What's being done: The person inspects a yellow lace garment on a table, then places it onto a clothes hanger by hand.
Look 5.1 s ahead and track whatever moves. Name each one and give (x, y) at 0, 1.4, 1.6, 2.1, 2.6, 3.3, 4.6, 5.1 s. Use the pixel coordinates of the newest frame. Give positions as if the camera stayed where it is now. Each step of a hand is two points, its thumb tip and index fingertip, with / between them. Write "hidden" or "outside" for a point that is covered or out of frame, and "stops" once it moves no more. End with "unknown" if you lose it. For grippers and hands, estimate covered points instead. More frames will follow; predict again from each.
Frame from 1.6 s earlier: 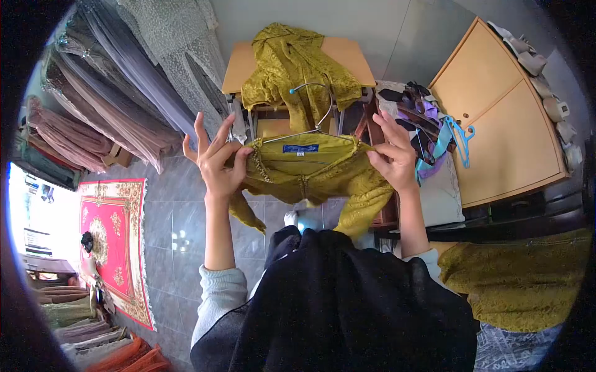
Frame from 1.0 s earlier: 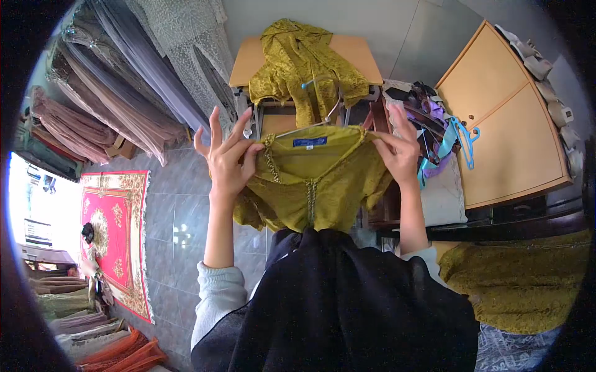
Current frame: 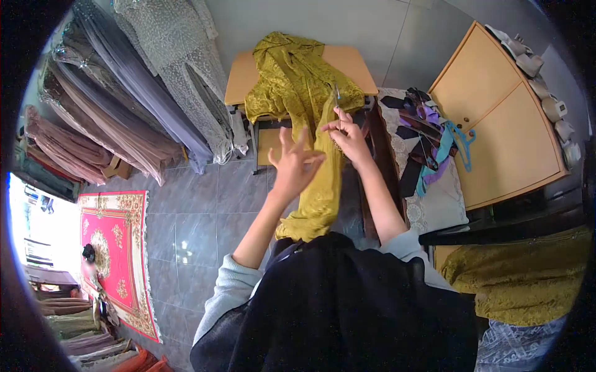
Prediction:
yellow lace top: (319, 181) (291, 120) (287, 110) (288, 105) (303, 97) (301, 109) (274, 106) (274, 56)
metal wire hanger: (338, 107) (294, 50) (302, 38) (317, 34) (350, 17) (328, 36) (275, 39) outside
left hand: (319, 160)/(319, 154) (245, 78)/(238, 68) (234, 96)/(219, 81) (213, 73)/(220, 71) (237, 90)/(224, 77) (221, 72)/(223, 66) (238, 57)/(237, 57) outside
right hand: (331, 132)/(323, 129) (357, 77)/(359, 72) (360, 66)/(362, 62) (373, 67)/(377, 66) (394, 63)/(397, 59) (381, 64)/(380, 58) (330, 59)/(336, 57) (340, 7)/(347, 10)

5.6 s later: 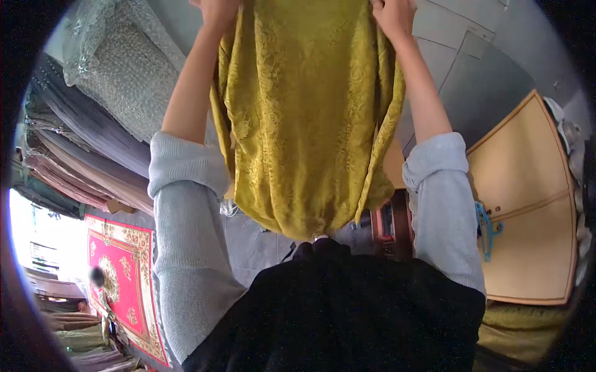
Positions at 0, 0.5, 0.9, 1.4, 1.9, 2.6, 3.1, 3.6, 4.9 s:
yellow lace top: (305, 112) (306, 133) (312, 149) (314, 139) (310, 142) (294, 136) (283, 144) (289, 140) (310, 129)
metal wire hanger: (289, 62) (294, 51) (300, 81) stops
left hand: outside (270, 60)/(264, 54) (280, 89)/(272, 86) (322, 171)/(314, 155) (316, 178)/(312, 167) (256, 169)/(246, 169) (250, 174)/(242, 171) (252, 176)/(246, 178) (340, 171)/(333, 155)
right hand: outside (338, 68)/(339, 69) (332, 102)/(335, 103) (334, 155)/(331, 150) (351, 124)/(356, 118) (263, 159)/(258, 157) (264, 131)/(257, 126) (289, 136)/(283, 124) (359, 143)/(370, 149)

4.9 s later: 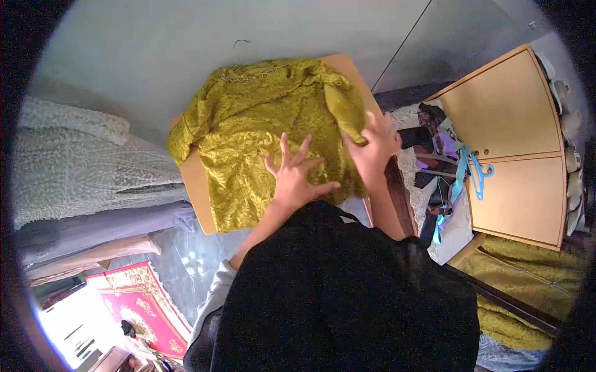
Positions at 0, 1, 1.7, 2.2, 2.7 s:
yellow lace top: (277, 135) (273, 142) (279, 137) (275, 144) (269, 144)
left hand: (334, 184)/(317, 161) (288, 200)/(280, 191) (318, 173)/(301, 157) (228, 214)/(209, 206) (213, 208)/(202, 207)
right hand: (345, 137)/(360, 140) (333, 117)/(333, 103) (329, 153)/(318, 132) (378, 133)/(386, 124) (346, 154)/(358, 153)

